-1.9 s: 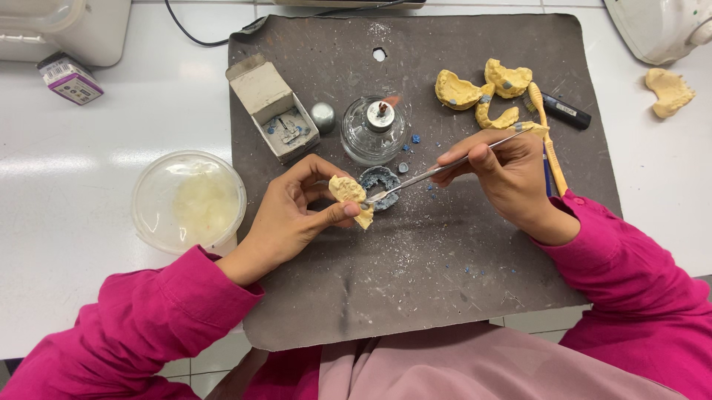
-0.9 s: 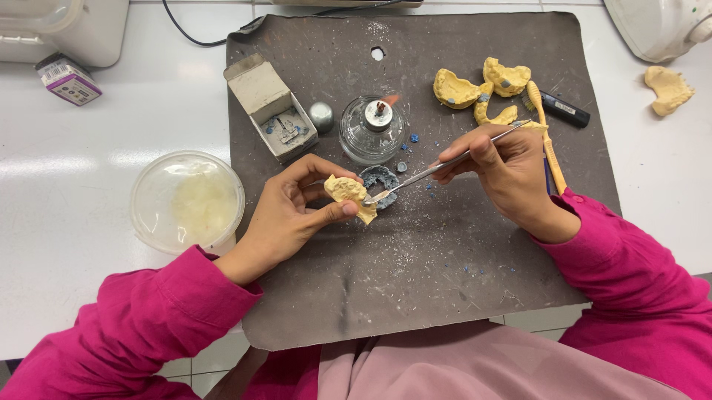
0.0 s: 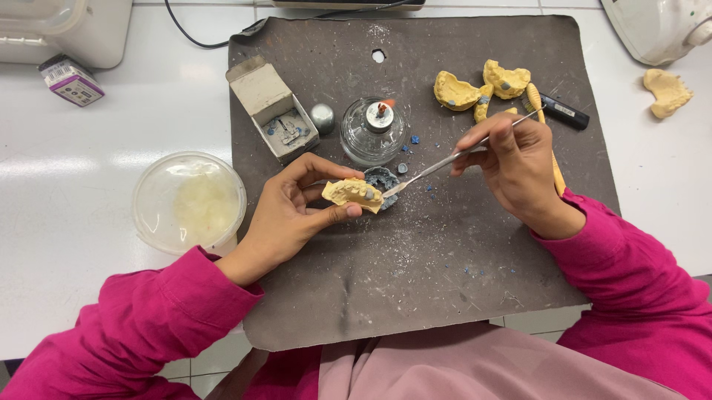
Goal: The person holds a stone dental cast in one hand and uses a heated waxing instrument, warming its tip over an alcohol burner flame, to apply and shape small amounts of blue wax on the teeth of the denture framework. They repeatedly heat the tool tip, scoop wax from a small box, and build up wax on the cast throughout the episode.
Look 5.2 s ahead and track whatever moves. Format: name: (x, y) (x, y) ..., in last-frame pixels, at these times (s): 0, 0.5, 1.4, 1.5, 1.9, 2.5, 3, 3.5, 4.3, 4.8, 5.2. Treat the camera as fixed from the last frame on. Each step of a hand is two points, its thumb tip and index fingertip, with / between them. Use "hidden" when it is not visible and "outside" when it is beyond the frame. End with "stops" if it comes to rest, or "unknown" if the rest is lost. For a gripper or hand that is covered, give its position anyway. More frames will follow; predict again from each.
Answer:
yellow partial dental cast: (353, 193) (345, 188) (351, 184) (350, 184) (348, 185) (345, 175) (348, 180) (348, 180) (354, 185) stops
metal wax knife: (459, 153) (461, 106) (461, 106) (459, 107) (456, 107) (455, 128) (452, 126) (448, 130) (454, 153) (453, 159) (456, 163)
left hand: (354, 211)/(349, 177) (347, 192)/(344, 171) (347, 199)/(352, 159) (346, 195)/(352, 158) (348, 194)/(350, 161) (344, 186)/(350, 155) (350, 191)/(356, 162) (350, 191)/(356, 164) (353, 199)/(363, 162) (355, 203)/(363, 170) (353, 201)/(360, 174)
right hand: (505, 123)/(467, 137) (505, 85)/(466, 92) (504, 90)/(465, 96) (501, 91)/(463, 97) (492, 91)/(458, 91) (478, 84)/(457, 105) (463, 90)/(447, 109) (463, 90)/(444, 114) (487, 135)/(461, 146) (486, 145)/(460, 150) (489, 151)/(464, 154)

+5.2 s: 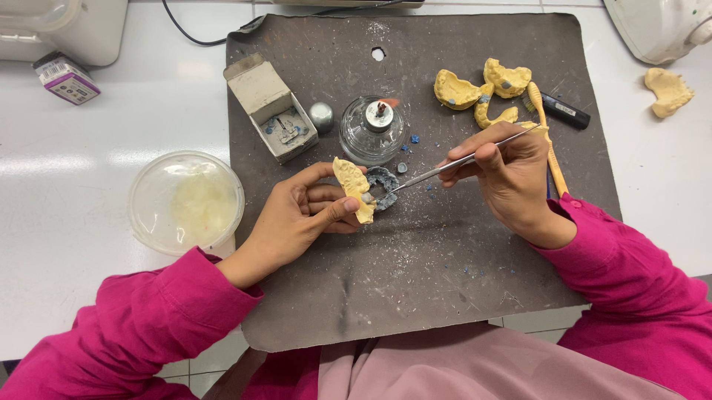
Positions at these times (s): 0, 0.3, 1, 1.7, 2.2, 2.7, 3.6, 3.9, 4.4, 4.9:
metal wax knife: (456, 162) (456, 163) (459, 160) (488, 122) (463, 106) (463, 107) (459, 104) (459, 107) (451, 129) (447, 127)
left hand: (353, 201)/(359, 173) (352, 201)/(359, 175) (353, 200)/(366, 168) (350, 192)/(363, 159) (346, 196)/(357, 153) (344, 194)/(355, 160) (328, 188)/(365, 176) (319, 193)/(359, 158) (322, 196)/(358, 153) (327, 198)/(361, 157)
right hand: (490, 150)/(464, 154) (488, 151)/(463, 154) (491, 146)/(466, 152) (518, 95)/(486, 114) (507, 87)/(476, 97) (506, 91)/(476, 102) (502, 92)/(471, 98) (497, 88)/(480, 94) (492, 81)/(466, 107) (479, 82)/(454, 108)

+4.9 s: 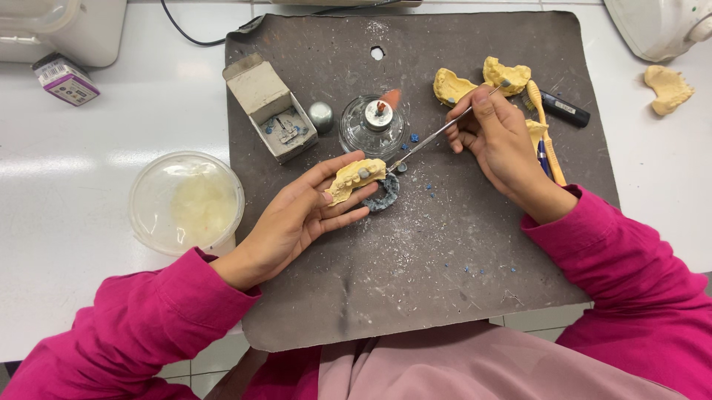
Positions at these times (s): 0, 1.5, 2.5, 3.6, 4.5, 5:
metal wax knife: (447, 126) (484, 159) (478, 189) (463, 108) (456, 106) (453, 106)
left hand: (328, 198)/(361, 157) (342, 192)/(362, 157) (346, 196)/(361, 157) (331, 186)/(361, 162) (340, 190)/(367, 167) (351, 209)/(357, 150)
right hand: (478, 81)/(453, 106) (548, 161)/(508, 148) (523, 219)/(492, 192) (520, 90)/(493, 103) (511, 90)/(476, 99) (509, 91)/(468, 100)

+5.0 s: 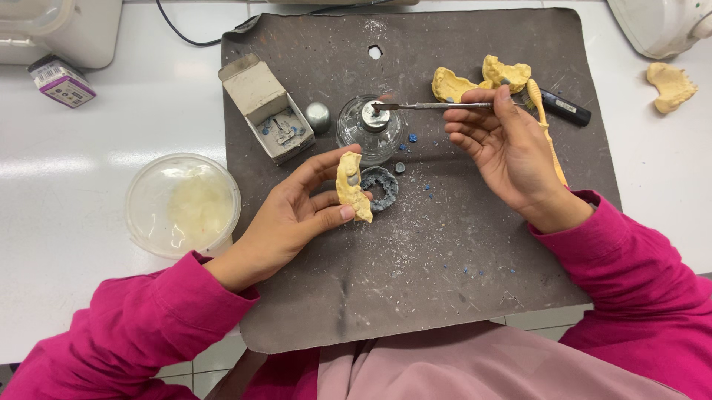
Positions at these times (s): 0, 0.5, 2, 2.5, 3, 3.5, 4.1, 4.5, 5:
yellow partial dental cast: (352, 187) (348, 185) (350, 189) (350, 190) (353, 194) (357, 200) stops
metal wax knife: (452, 106) (451, 105) (448, 131) (459, 124) (463, 101) (461, 138) (453, 161) stops
left hand: (349, 210)/(354, 151) (351, 209)/(347, 150) (352, 212)/(350, 158) (352, 213)/(350, 159) (356, 216)/(351, 163) (358, 222)/(356, 168) stops
right hand: (509, 90)/(467, 99) (508, 91)/(469, 99) (479, 95)/(457, 119) (504, 82)/(476, 105) (521, 85)/(483, 97) (511, 114)/(477, 129) (507, 143)/(473, 151) stops

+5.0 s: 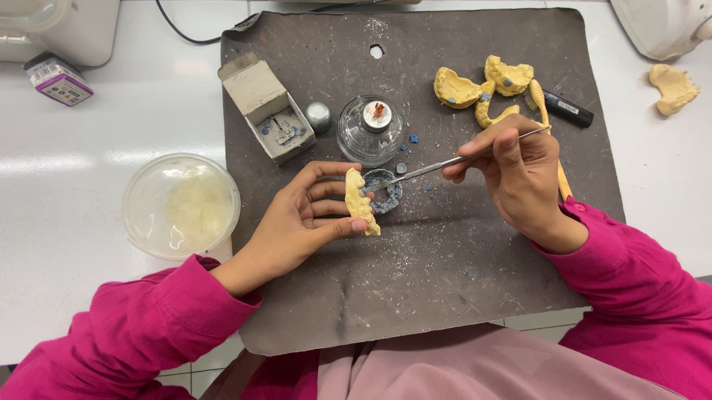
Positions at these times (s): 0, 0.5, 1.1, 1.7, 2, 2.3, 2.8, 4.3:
metal wax knife: (456, 160) (456, 163) (462, 166) (461, 166) (461, 166) (461, 166) (458, 165) (451, 107)
right hand: (513, 141)/(475, 150) (512, 144)/(475, 154) (511, 153)/(472, 158) (516, 151)/(473, 158) (518, 152)/(474, 158) (517, 152)/(474, 158) (518, 150)/(475, 156) (498, 101)/(470, 104)

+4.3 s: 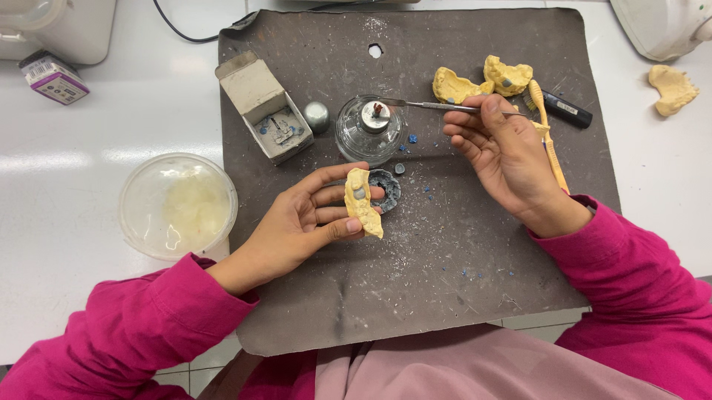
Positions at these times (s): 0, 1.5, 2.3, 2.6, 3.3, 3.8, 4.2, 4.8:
metal wax knife: (449, 107) (446, 111) (457, 130) (455, 129) (457, 130) (460, 125) (455, 102) (462, 97)
right hand: (497, 101)/(469, 104) (492, 102)/(463, 108) (486, 102)/(466, 119) (478, 104)/(461, 120) (486, 101)/(465, 121) (496, 95)/(471, 115) (512, 83)/(472, 92) (509, 87)/(469, 90)

